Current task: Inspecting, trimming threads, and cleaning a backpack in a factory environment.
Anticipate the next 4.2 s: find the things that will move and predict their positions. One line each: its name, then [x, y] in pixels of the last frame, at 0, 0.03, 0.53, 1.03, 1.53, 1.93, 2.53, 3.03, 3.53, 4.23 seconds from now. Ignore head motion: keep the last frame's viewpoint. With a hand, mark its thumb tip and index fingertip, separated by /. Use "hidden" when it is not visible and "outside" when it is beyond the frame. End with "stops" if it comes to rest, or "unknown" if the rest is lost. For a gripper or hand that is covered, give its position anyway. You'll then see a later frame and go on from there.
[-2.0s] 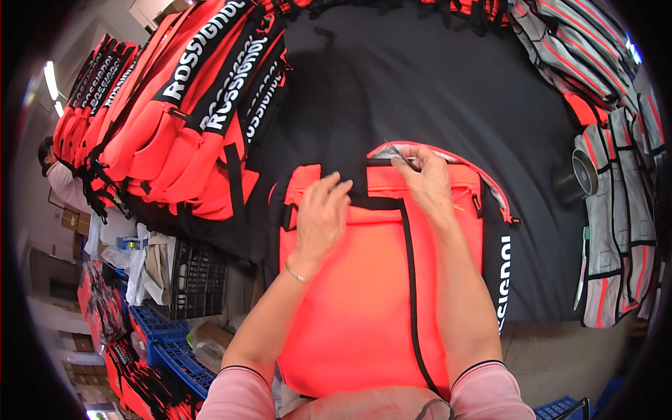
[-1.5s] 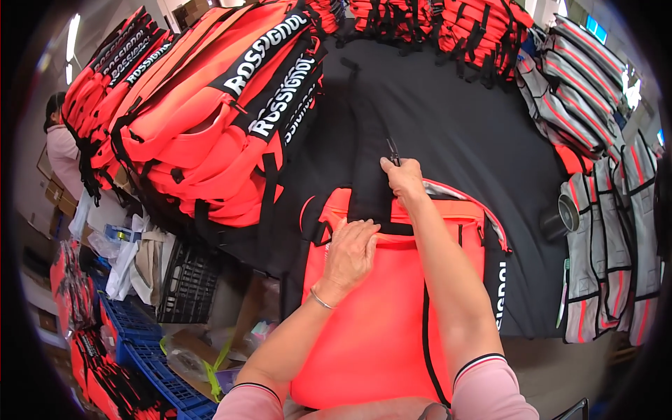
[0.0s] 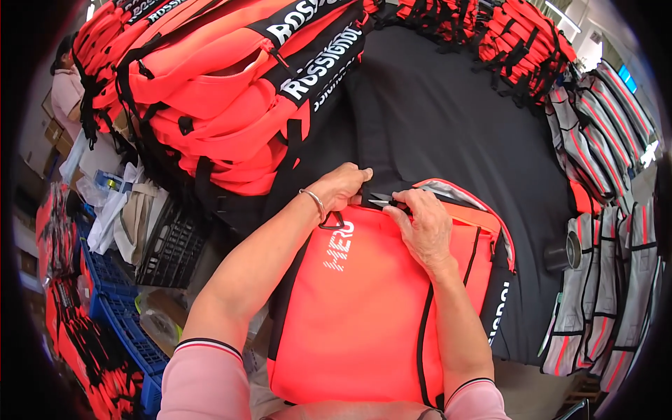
neon orange-red backpack with black trim: [383, 294] [383, 294] [381, 294] [379, 295] [379, 295] [381, 294] [390, 292] [398, 333] [400, 329] [401, 318]
black thread snips with orange cord: [391, 202] [390, 202] [387, 198] [387, 199] [387, 201] [385, 206] [510, 189] [475, 263] [441, 339] [435, 381]
left hand: [372, 169]/[369, 180] [373, 169]/[369, 180] [369, 171]/[369, 181] [368, 171]/[369, 184] [367, 171]/[368, 184] [370, 170]/[373, 182] [389, 258]/[377, 253] [408, 301]/[411, 266] [396, 376]/[405, 351] [390, 371]/[400, 367]
right hand: [389, 208]/[400, 199] [389, 208]/[400, 199] [388, 202]/[396, 194] [388, 205]/[398, 196] [388, 208]/[400, 201] [388, 211]/[398, 207] [493, 174]/[496, 176] [441, 265]/[445, 270] [413, 346]/[419, 346] [433, 384]/[440, 376]

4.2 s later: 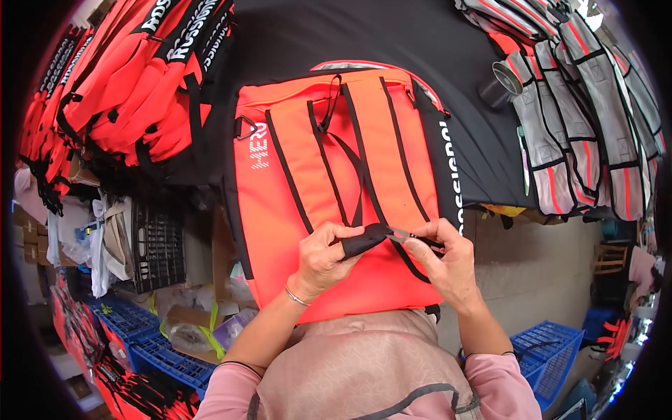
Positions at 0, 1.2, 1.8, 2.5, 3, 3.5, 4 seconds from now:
neon orange-red backpack with black trim: [341, 184] [342, 182] [336, 199] stops
black thread snips with orange cord: [412, 239] [393, 247] [443, 236] [428, 310] [385, 282] [386, 277] [396, 279]
left hand: [365, 248]/[367, 236] [359, 253]/[366, 243] [315, 285]/[316, 265] [348, 278]/[357, 279] [350, 282]/[360, 278] stops
right hand: [409, 242]/[414, 232] [390, 250]/[398, 245] [426, 229]/[434, 214] [406, 326]/[405, 304] [385, 291]/[395, 273] [384, 286]/[394, 269] [394, 286]/[407, 273]

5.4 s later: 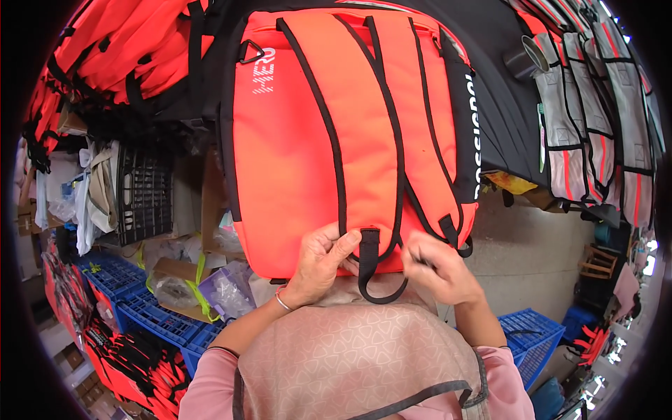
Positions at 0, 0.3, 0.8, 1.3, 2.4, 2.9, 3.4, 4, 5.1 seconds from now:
neon orange-red backpack with black trim: [350, 136] [352, 138] [354, 135] [331, 129] [317, 127] [312, 132] [318, 145] [310, 165] [287, 166]
black thread snips with orange cord: [422, 260] [400, 247] [443, 224] [491, 199] [312, 51] [259, 40] [325, 22] [327, 14] [262, 169]
left hand: [354, 234]/[368, 232] [365, 241]/[373, 237] [369, 240]/[368, 242] [327, 176]/[315, 182] [269, 158]/[265, 138] [290, 181]/[252, 140] [305, 214]/[245, 159] [311, 233]/[290, 229] [259, 234]/[273, 221]
right hand: [407, 261]/[414, 258] [399, 240]/[394, 225] [418, 220]/[422, 218] [471, 203]/[464, 186] [293, 55]/[294, 63] [247, 48]/[275, 31] [295, 35]/[299, 30] [303, 24]/[310, 19] [260, 180]/[243, 155]

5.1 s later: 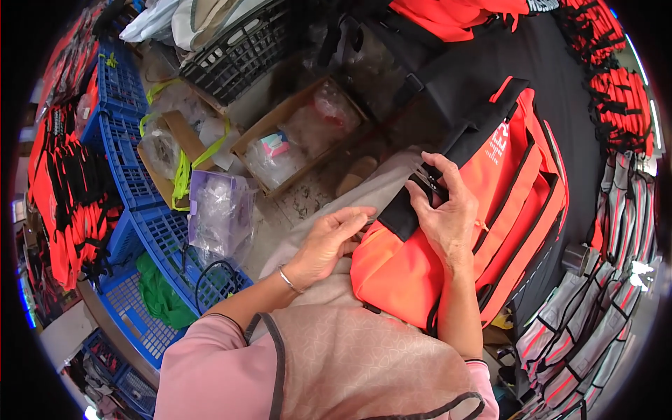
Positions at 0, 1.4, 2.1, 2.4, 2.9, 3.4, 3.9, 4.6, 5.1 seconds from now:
neon orange-red backpack with black trim: [467, 215] [480, 211] [473, 211] [473, 210] [482, 213] [488, 213] [505, 227] [484, 201] [463, 186]
black thread snips with orange cord: [429, 183] [415, 232] [407, 234] [403, 234] [397, 231] [467, 146] [521, 218] [473, 155] [588, 164]
left hand: [363, 218]/[374, 214] [404, 242]/[384, 230] [399, 249]/[394, 236] [400, 248]/[394, 236] [398, 247]/[388, 236] [396, 237]/[386, 230] [459, 257]/[458, 186] [432, 134]/[436, 139] [400, 81]/[398, 75]
right hand: [414, 186]/[428, 157] [418, 243]/[432, 232] [418, 238]/[427, 228] [423, 237]/[426, 231] [420, 238]/[419, 231] [454, 145]/[477, 166] [483, 193]/[495, 212] [452, 145]/[462, 155] [579, 162]/[565, 151]

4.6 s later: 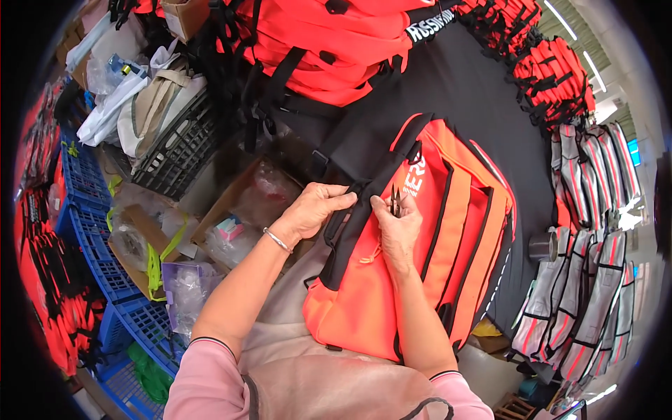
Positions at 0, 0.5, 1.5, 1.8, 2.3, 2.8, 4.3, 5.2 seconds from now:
neon orange-red backpack with black trim: [415, 241] [398, 227] [399, 216] [399, 216] [419, 223] [395, 203] [415, 216] [406, 217]
black thread snips with orange cord: [396, 202] [513, 169] [523, 258] stops
white and green toothbrush: hidden hidden [523, 297] [551, 263] [547, 249] [548, 260] [483, 213] [492, 227]
left hand: [353, 194]/[360, 197] [316, 153]/[316, 145] [353, 126]/[348, 102] [281, 168]/[267, 144] [313, 255]/[293, 198] [269, 178]/[274, 135] [448, 241]/[465, 220] [427, 181]/[441, 161]
right hand: [375, 198]/[387, 204] [498, 171]/[484, 165] [513, 312]/[517, 308] [548, 278]/[550, 278] [554, 259]/[551, 258] [548, 276]/[546, 277] [494, 234]/[496, 231] [502, 245]/[504, 245]

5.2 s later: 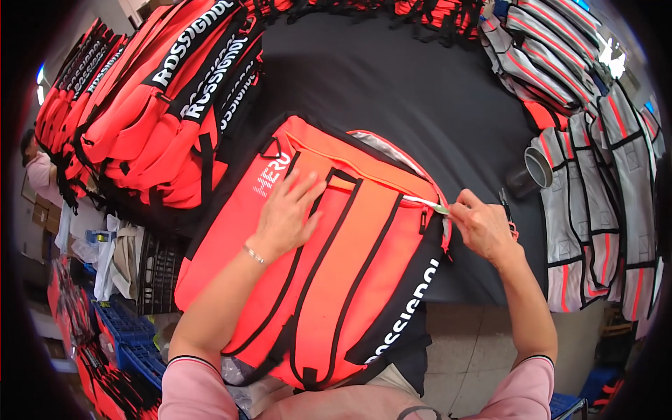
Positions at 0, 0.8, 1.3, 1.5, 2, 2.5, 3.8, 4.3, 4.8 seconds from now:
neon orange-red backpack with black trim: [313, 257] [306, 248] [303, 248] [300, 247] [300, 246] [298, 247] [316, 249] [320, 253] [315, 261]
white and green toothbrush: [428, 205] [362, 169] [330, 145] [322, 156] [329, 155] [316, 153] [391, 187] [485, 185] [538, 234]
left hand: [317, 209]/[319, 181] [315, 219]/[316, 193] [316, 220]/[316, 196] [318, 219]/[319, 195] [318, 221]/[318, 196] [317, 220]/[317, 195] [361, 285]/[364, 242] [360, 281]/[364, 238] [300, 237]/[301, 204]
right hand: [454, 218]/[458, 216] [390, 177]/[388, 172] [363, 151]/[362, 145] [353, 162]/[351, 157] [354, 157]/[359, 155] [339, 160]/[342, 156] [417, 196]/[419, 193] [496, 217]/[497, 213] [537, 252]/[548, 242]

